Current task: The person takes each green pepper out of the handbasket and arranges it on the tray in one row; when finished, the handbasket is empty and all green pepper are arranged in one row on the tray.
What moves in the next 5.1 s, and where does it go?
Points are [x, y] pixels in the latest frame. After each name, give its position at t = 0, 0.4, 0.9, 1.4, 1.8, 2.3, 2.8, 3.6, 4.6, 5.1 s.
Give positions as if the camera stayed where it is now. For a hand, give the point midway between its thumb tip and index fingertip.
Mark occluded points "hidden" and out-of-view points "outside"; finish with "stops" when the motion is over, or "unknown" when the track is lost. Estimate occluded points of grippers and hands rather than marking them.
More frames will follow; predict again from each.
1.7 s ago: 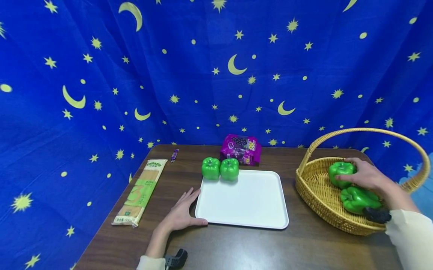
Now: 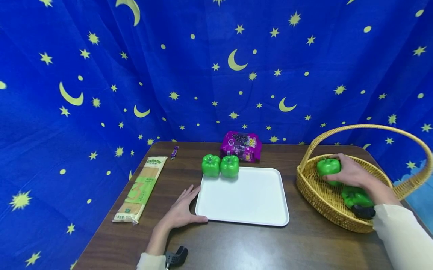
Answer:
green bell pepper: [329, 170] [331, 169] [331, 170] [334, 169] [333, 168] [332, 169] [331, 170] [321, 178] [284, 174] [270, 176]
right hand: [326, 167] [330, 167] [329, 166] [329, 168] [330, 166] [329, 166] [330, 166] [321, 175] [283, 174] [269, 176]

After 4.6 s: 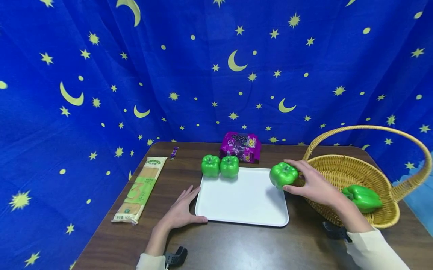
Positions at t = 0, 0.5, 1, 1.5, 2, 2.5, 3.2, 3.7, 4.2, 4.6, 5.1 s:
green bell pepper: [283, 175] [270, 177] [266, 178] [267, 177] [267, 175] [258, 170] [250, 167] stops
right hand: [282, 174] [268, 176] [265, 178] [265, 178] [268, 175] [260, 170] [251, 165] [251, 164] [261, 161] [278, 171] [303, 179]

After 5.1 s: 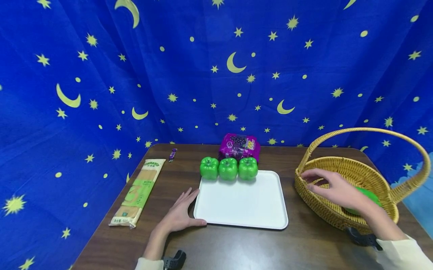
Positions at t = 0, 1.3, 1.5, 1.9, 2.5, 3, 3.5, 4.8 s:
green bell pepper: [364, 200] [358, 201] [353, 203] [348, 194] [346, 193] [326, 185] [333, 187] [331, 179]
right hand: [303, 181] [339, 191] [339, 200] [337, 188] [336, 186] [333, 180] [317, 180] [324, 172]

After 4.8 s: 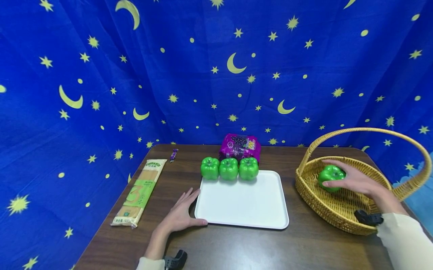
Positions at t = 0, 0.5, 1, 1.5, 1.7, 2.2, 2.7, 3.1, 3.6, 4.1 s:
green bell pepper: [332, 178] [332, 178] [332, 177] [333, 175] [333, 174] [321, 177] [306, 179] [288, 179] [275, 183] [271, 182]
right hand: [325, 172] [326, 175] [327, 173] [325, 169] [329, 168] [318, 173] [302, 176] [285, 178] [272, 183] [272, 181]

